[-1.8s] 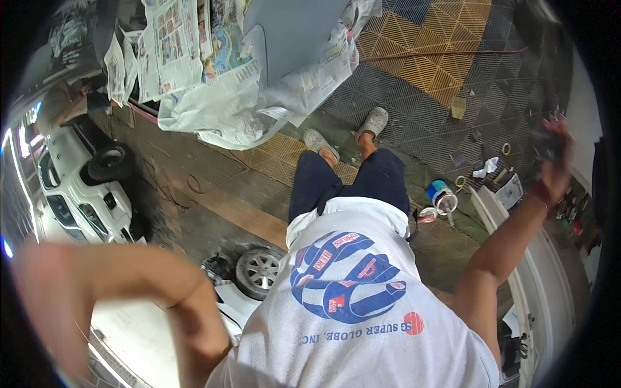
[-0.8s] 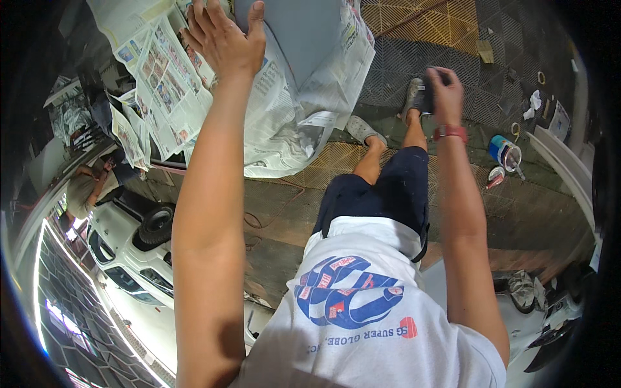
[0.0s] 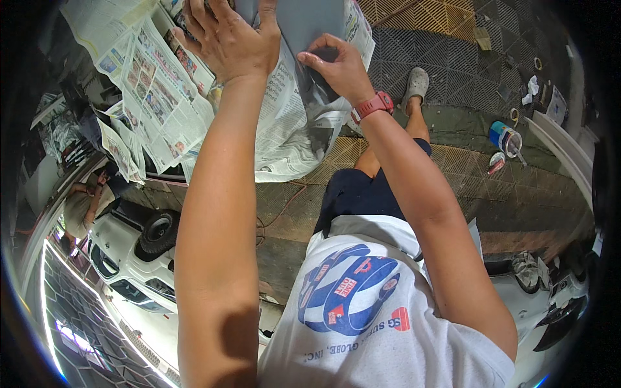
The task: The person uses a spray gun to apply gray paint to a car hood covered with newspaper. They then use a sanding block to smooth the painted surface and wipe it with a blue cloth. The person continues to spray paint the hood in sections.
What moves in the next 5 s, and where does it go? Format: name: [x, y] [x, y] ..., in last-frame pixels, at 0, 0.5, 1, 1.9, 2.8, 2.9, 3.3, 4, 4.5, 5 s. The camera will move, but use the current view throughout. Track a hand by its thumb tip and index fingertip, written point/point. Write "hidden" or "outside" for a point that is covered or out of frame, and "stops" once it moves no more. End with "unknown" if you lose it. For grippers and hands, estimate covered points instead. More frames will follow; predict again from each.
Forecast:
dark folded sandpaper: [316, 80] [318, 76] [313, 78] [319, 97] [316, 71] [315, 70] [312, 73] [311, 72] [320, 82] [312, 73]
right hand: [297, 56]/[308, 53] [297, 55]/[308, 54] [295, 56]/[307, 55] [322, 104]/[300, 70] [303, 63]/[310, 57] [301, 61]/[309, 55] [299, 64]/[307, 62] [299, 68]/[307, 65] [307, 78]/[313, 74] [301, 68]/[306, 64]

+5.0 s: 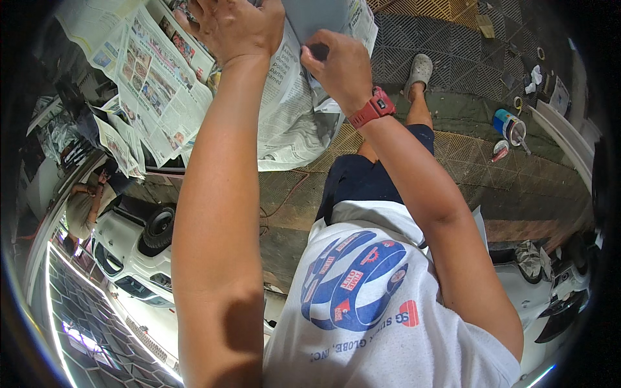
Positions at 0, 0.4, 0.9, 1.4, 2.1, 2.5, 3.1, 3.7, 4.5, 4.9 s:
dark folded sandpaper: [316, 56] [318, 62] [315, 50] [319, 67] [317, 60] [311, 46] [310, 39] [307, 35] [316, 65] [384, 98]
right hand: [304, 50]/[309, 47] [304, 53]/[312, 50] [304, 47]/[310, 43] [305, 55]/[312, 52] [303, 50]/[309, 49] [299, 44]/[305, 40] [297, 38]/[305, 31] [295, 34]/[301, 32] [310, 64]/[316, 62] [387, 60]/[381, 55]

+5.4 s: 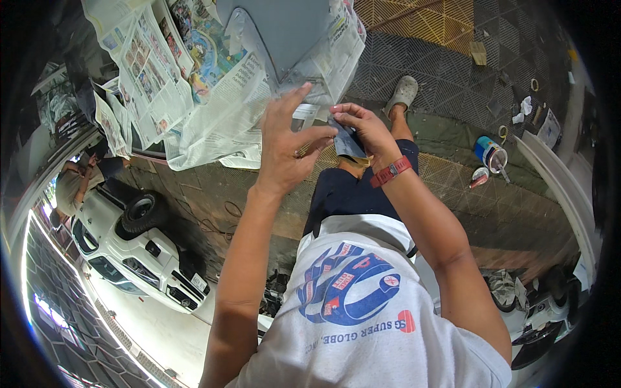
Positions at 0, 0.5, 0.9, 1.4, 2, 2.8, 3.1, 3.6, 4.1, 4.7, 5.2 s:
dark folded sandpaper: [347, 139] [334, 128] [335, 134] [322, 99] [292, 63] [303, 87] [299, 85] [293, 74] [290, 77] [291, 75] [290, 71]
left hand: [326, 141]/[331, 130] [315, 126]/[311, 124] [316, 128]/[312, 129] [244, 58]/[220, 44] outside outside stops
right hand: [335, 114]/[330, 111] [351, 107]/[346, 112] [340, 112]/[343, 115] [315, 87]/[315, 79] [272, 58]/[288, 48] [288, 74]/[300, 70] [288, 72]/[295, 69] [281, 64]/[286, 60] [279, 62]/[284, 59] stops

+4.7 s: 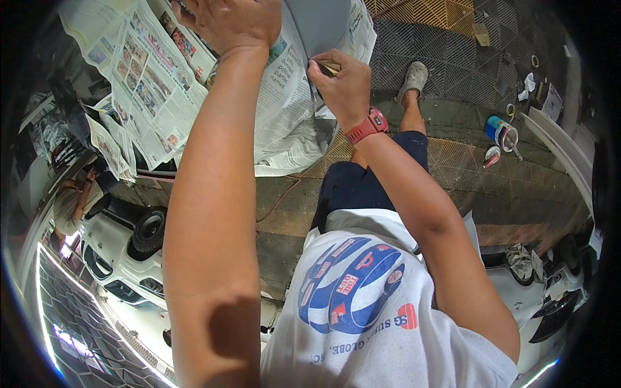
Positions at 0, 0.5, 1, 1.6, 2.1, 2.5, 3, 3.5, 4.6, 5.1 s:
dark folded sandpaper: [325, 72] [324, 67] [317, 56] [319, 52] [319, 51] [324, 76] [324, 72] [322, 65] [317, 55] [335, 83]
right hand: [310, 57]/[313, 54] [308, 56]/[312, 53] [306, 48]/[310, 43] [305, 47]/[310, 44] [303, 44]/[308, 42] [310, 66]/[316, 64] [308, 58]/[312, 55] [307, 56]/[312, 53] [308, 55]/[312, 50] [323, 66]/[326, 65]

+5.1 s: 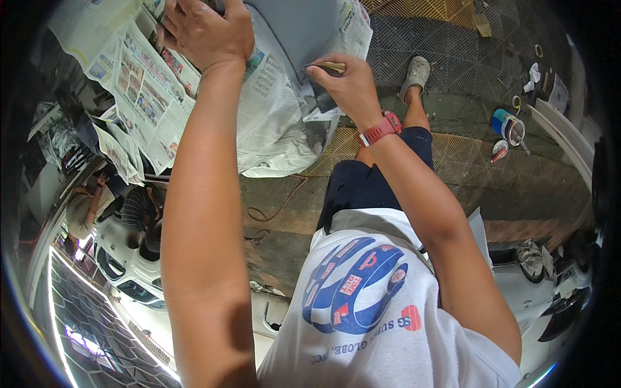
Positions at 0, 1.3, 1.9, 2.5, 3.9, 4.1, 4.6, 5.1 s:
dark folded sandpaper: [324, 85] [308, 70] [381, 98] [368, 110] [325, 69] [317, 71] [312, 70] [312, 75]
left hand: outside outside [290, 9]/outside [352, 119]/[348, 113] outside stops
right hand: [311, 69]/[314, 67] [291, 60]/[298, 59] [388, 68]/[385, 57] [369, 107]/[359, 92] [314, 65]/[319, 55] [305, 63]/[309, 56] [300, 63]/[305, 56] [300, 67]/[306, 62]

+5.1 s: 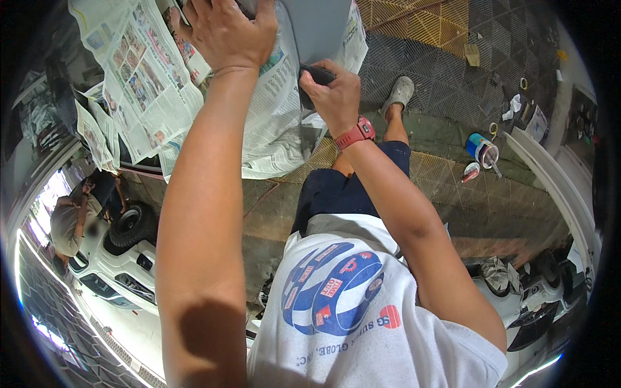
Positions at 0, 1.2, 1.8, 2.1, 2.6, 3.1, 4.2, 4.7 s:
dark folded sandpaper: [314, 82] [311, 73] [311, 70] [311, 71] [312, 74] [311, 79] [311, 83] [334, 93]
right hand: [305, 73]/[311, 69] [302, 67]/[310, 62] [302, 65]/[310, 61] [301, 69]/[310, 63] [300, 66]/[309, 61] [301, 63]/[310, 58] [303, 80]/[311, 72] [315, 75]/[324, 73]

